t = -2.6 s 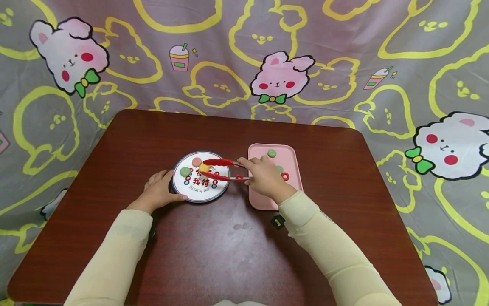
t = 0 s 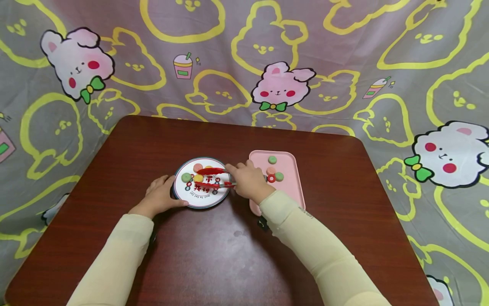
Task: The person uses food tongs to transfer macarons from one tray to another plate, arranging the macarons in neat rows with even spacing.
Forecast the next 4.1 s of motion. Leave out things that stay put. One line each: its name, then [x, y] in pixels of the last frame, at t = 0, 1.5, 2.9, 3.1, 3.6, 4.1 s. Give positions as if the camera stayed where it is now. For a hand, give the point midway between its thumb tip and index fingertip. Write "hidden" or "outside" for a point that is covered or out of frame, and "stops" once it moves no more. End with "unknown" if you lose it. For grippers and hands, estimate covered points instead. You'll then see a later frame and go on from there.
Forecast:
red food tongs: [227, 178] [233, 174] [252, 167] [261, 168] [279, 164] [291, 168]
right hand: [230, 177] [234, 174] [259, 171] [267, 170] [287, 167] [301, 170]

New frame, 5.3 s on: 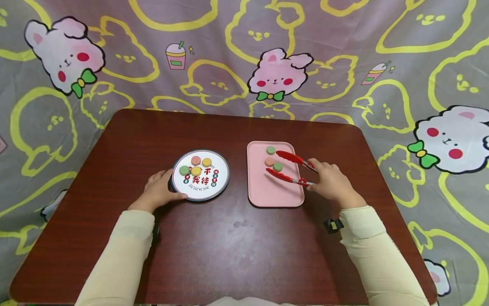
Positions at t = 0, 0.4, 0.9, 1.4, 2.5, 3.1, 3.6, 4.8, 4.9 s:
right hand: [308, 175] [311, 176] [312, 178] [312, 178] [313, 180] [316, 181] [316, 181] [306, 177] [305, 177]

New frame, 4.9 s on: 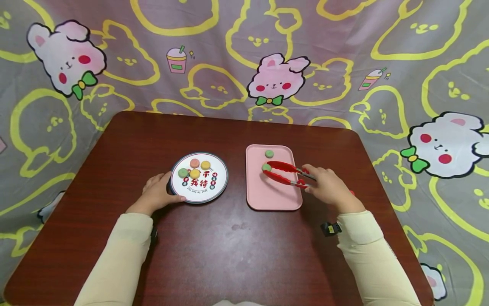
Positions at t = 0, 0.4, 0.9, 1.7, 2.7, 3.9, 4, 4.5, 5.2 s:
red food tongs: [295, 177] [291, 176] [282, 176] [270, 175] [255, 173] [243, 175] [242, 175] [239, 176] [237, 175]
green macaron: [267, 168] [263, 166] [254, 167] [241, 166] [226, 168] [213, 171] [212, 172] stops
right hand: [304, 180] [301, 179] [294, 177] [280, 176] [264, 175] [250, 175] [249, 175] [246, 175] [244, 176]

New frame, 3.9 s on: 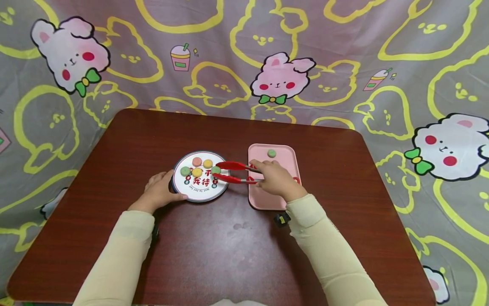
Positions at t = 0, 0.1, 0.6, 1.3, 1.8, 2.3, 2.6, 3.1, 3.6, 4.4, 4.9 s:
red food tongs: [245, 174] [244, 174] [241, 175] [240, 175] [240, 174] [241, 175] [243, 173] [248, 168] [262, 166] [280, 165] [288, 167]
right hand: [252, 174] [252, 174] [248, 175] [247, 175] [247, 175] [247, 176] [248, 174] [256, 171] [270, 168] [289, 167] [297, 170]

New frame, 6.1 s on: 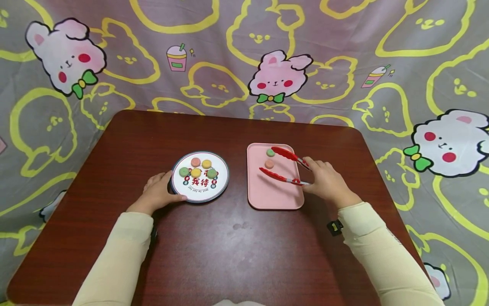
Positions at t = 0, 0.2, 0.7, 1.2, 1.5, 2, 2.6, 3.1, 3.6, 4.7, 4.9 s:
red food tongs: [293, 170] [294, 170] [294, 171] [293, 171] [293, 171] [293, 171] [293, 171] [292, 169] [288, 168] [269, 165] [264, 165]
pink macaron: [269, 163] [269, 163] [269, 163] [269, 163] [269, 163] [269, 163] [268, 163] [266, 160] [261, 158] [240, 156] [236, 157]
right hand: [302, 173] [303, 173] [304, 173] [303, 174] [303, 174] [302, 174] [302, 174] [301, 172] [297, 169] [278, 166] [273, 166]

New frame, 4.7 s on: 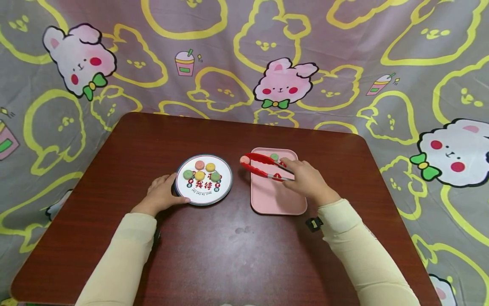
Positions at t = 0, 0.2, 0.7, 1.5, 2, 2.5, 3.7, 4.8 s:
red food tongs: [273, 169] [268, 169] [258, 170] [240, 173] [231, 179] [226, 182] [218, 189] [219, 188]
pink macaron: [244, 160] [240, 161] [230, 161] [211, 167] [202, 173] [197, 178] [189, 187] [191, 186]
right hand: [282, 171] [276, 170] [268, 172] [250, 176] [240, 180] [234, 182] [223, 189] [225, 187]

